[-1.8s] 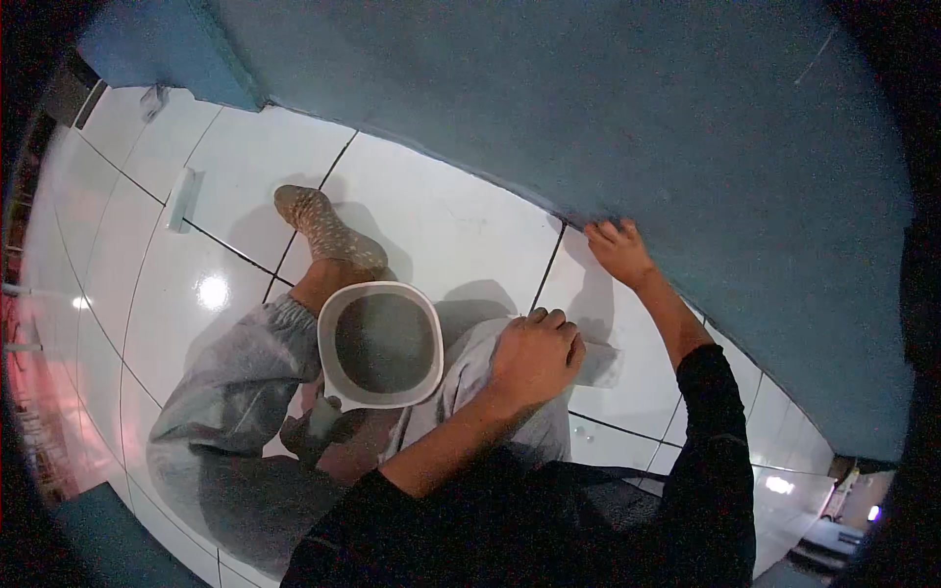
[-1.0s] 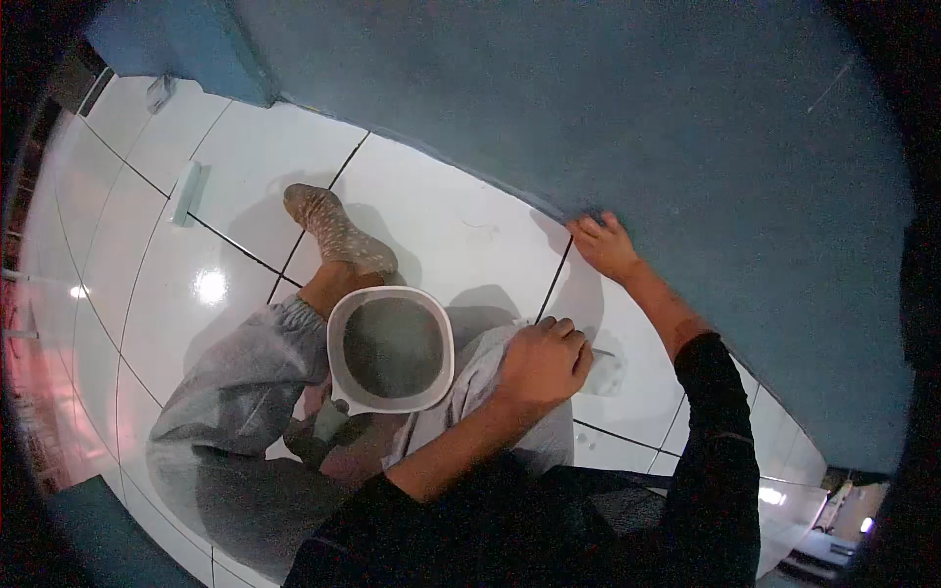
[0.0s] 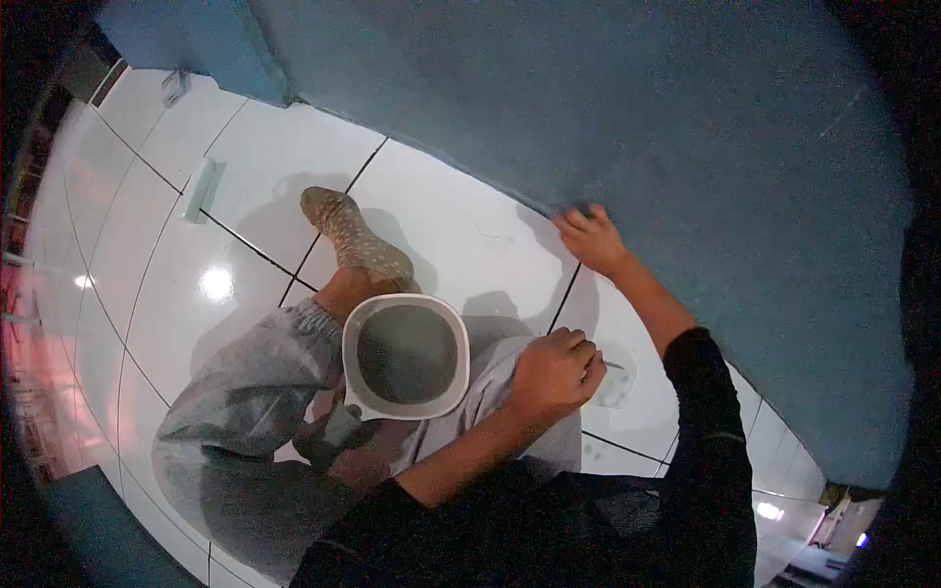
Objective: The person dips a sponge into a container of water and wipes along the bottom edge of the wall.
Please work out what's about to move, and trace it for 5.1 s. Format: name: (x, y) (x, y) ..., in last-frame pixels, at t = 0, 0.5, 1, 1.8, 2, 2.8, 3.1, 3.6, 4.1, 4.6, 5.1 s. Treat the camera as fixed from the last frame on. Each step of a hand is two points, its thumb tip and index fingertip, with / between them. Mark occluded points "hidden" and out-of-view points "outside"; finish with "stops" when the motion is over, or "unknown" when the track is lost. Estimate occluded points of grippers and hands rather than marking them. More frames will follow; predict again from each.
small grey-blue sponge: (581, 213) (566, 189) (521, 165) (466, 139) (475, 146) (572, 201) (645, 264) (605, 228) (643, 313) (636, 318) (632, 311)
right hand: (571, 235)/(560, 218) (547, 212)/(540, 200) (509, 188)/(504, 181) (461, 168)/(457, 159) (468, 173)/(466, 167) (557, 223)/(553, 213) (629, 269)/(627, 257) (590, 247)/(584, 233) (648, 311)/(650, 304) (637, 322)/(642, 316) (633, 314)/(639, 308)

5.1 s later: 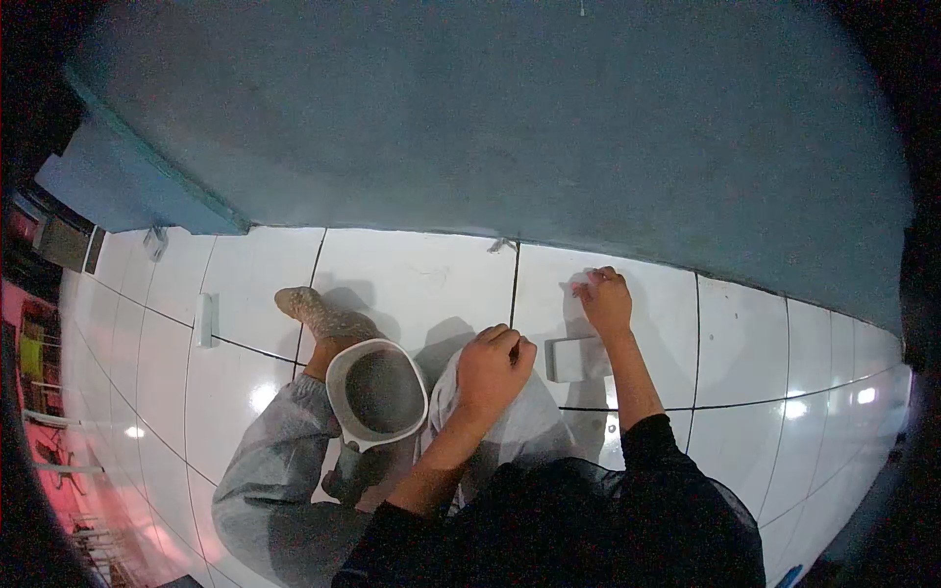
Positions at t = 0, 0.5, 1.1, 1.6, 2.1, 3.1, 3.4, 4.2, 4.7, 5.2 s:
small grey-blue sponge: (584, 281) (517, 242) (560, 257) (494, 244) (539, 246) (511, 238) (573, 254) (595, 256) (635, 262) (587, 265)
right hand: (586, 282)/(590, 275) (519, 251)/(517, 247) (559, 267)/(554, 259) (495, 256)/(490, 251) (539, 257)/(534, 250) (509, 249)/(509, 243) (572, 262)/(571, 256) (593, 266)/(591, 256) (627, 271)/(627, 262) (581, 271)/(578, 266)

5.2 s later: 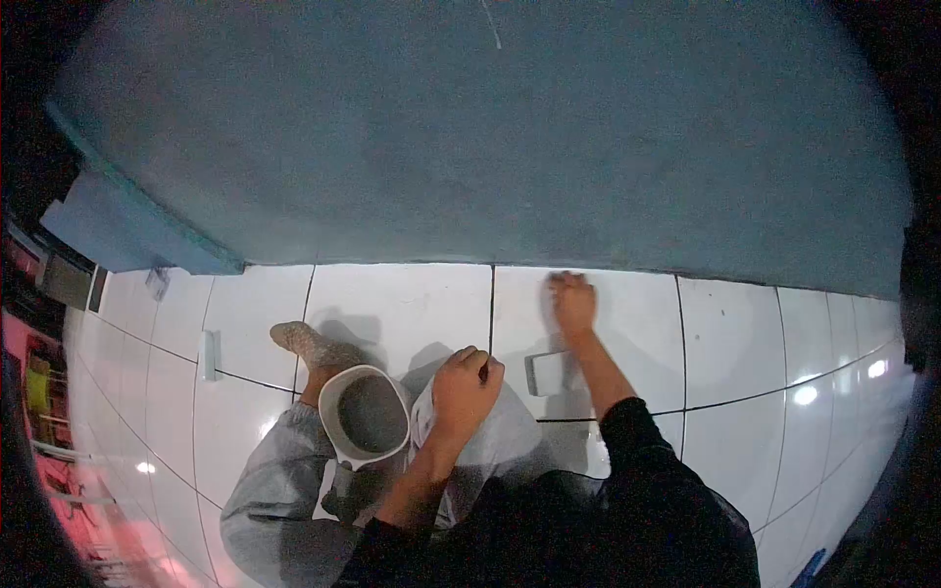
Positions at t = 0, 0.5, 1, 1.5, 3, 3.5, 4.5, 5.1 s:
small grey-blue sponge: (560, 281) (580, 278) (476, 258) (466, 248) (563, 252) (499, 249) (489, 245) (537, 233)
right hand: (555, 287)/(552, 282) (577, 278)/(583, 275) (480, 272)/(478, 267) (470, 264)/(466, 258) (561, 269)/(549, 261) (507, 267)/(491, 263) (498, 262)/(482, 258) (534, 256)/(523, 251)

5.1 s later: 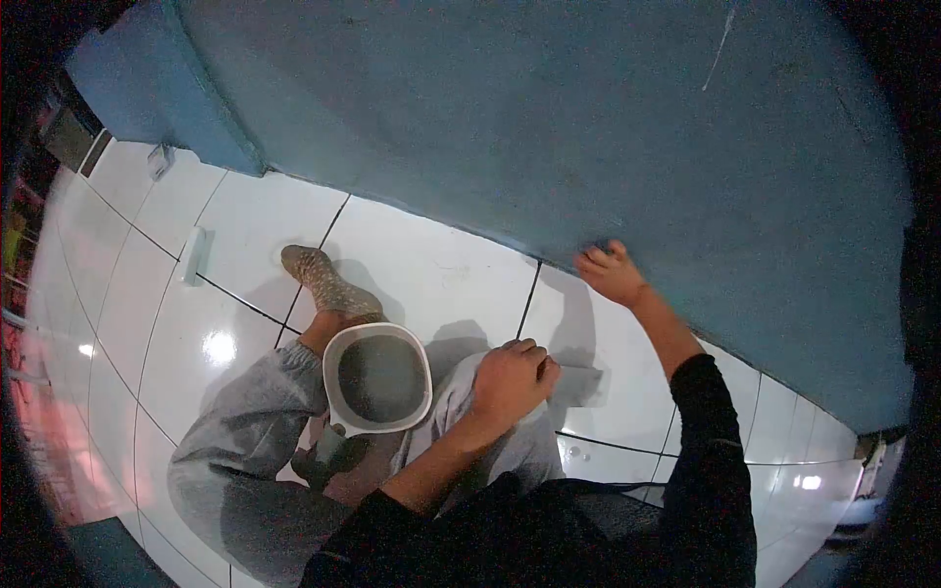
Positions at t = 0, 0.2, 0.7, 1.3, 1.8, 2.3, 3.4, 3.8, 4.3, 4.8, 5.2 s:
small grey-blue sponge: (600, 248) (566, 237) (615, 255) (630, 269) (503, 210) (526, 214) (563, 235) (498, 207) (600, 252) (493, 209) (639, 278)
right hand: (589, 269)/(581, 260) (557, 258)/(550, 248) (596, 268)/(593, 260) (611, 278)/(606, 268) (497, 232)/(490, 223) (513, 233)/(510, 228) (547, 250)/(543, 245) (493, 227)/(480, 214) (578, 264)/(574, 254) (488, 229)/(476, 218) (621, 288)/(617, 276)

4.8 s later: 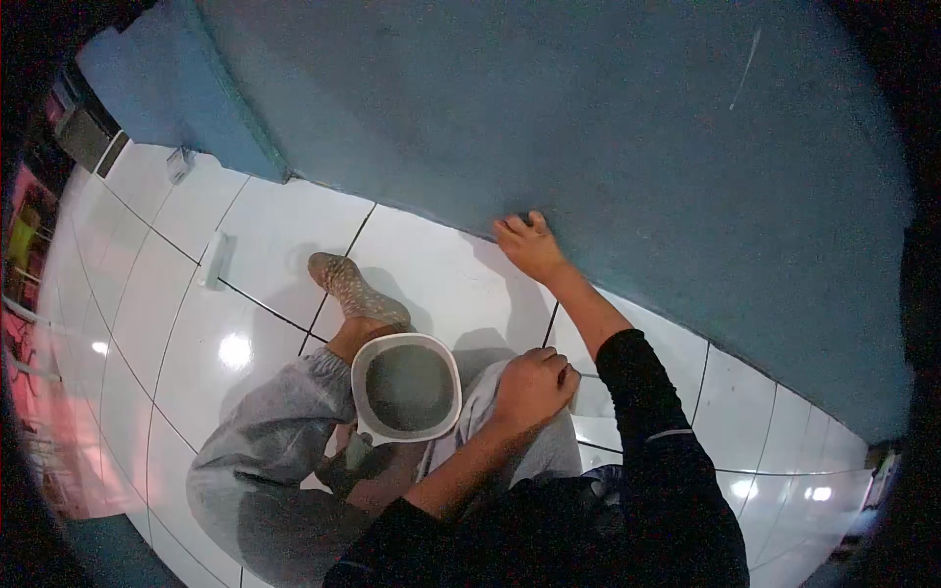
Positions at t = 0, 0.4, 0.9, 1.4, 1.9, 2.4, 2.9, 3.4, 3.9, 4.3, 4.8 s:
small grey-blue sponge: (520, 220) (661, 290) (620, 265) (647, 278) (669, 295) (578, 242) (655, 279) (532, 210) (636, 260) (533, 215) (629, 262)
right hand: (515, 240)/(504, 229) (643, 299)/(640, 287) (607, 280)/(605, 273) (630, 287)/(628, 281) (656, 297)/(654, 290) (562, 258)/(560, 253) (640, 282)/(634, 274) (525, 223)/(520, 219) (624, 266)/(617, 258) (527, 232)/(522, 224) (615, 272)/(606, 262)

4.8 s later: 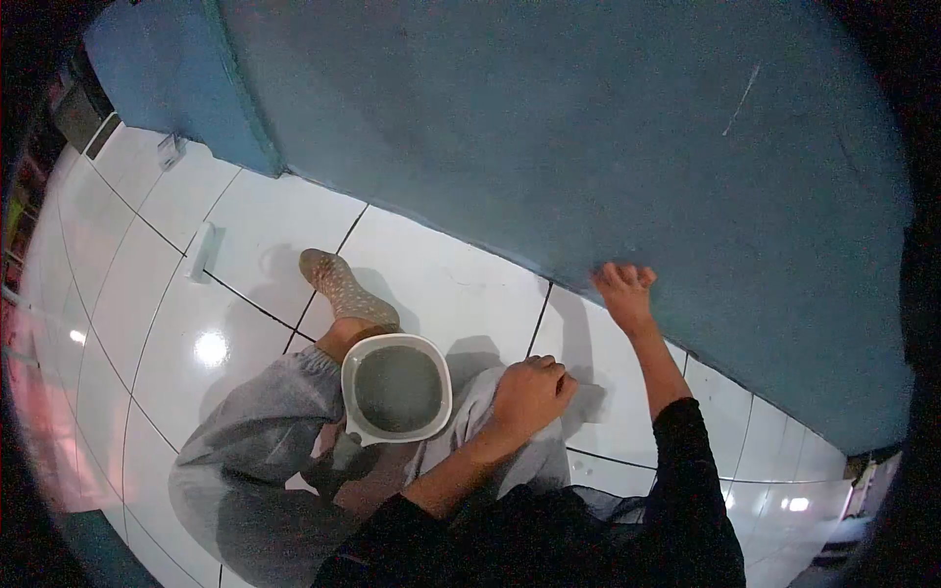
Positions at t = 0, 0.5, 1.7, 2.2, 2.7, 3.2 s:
small grey-blue sponge: (616, 273) (553, 244) (619, 286) (514, 211) (618, 263) (565, 224)
right hand: (602, 283)/(594, 272) (545, 256)/(539, 248) (607, 291)/(599, 282) (513, 221)/(500, 216) (613, 270)/(601, 261) (559, 238)/(550, 229)

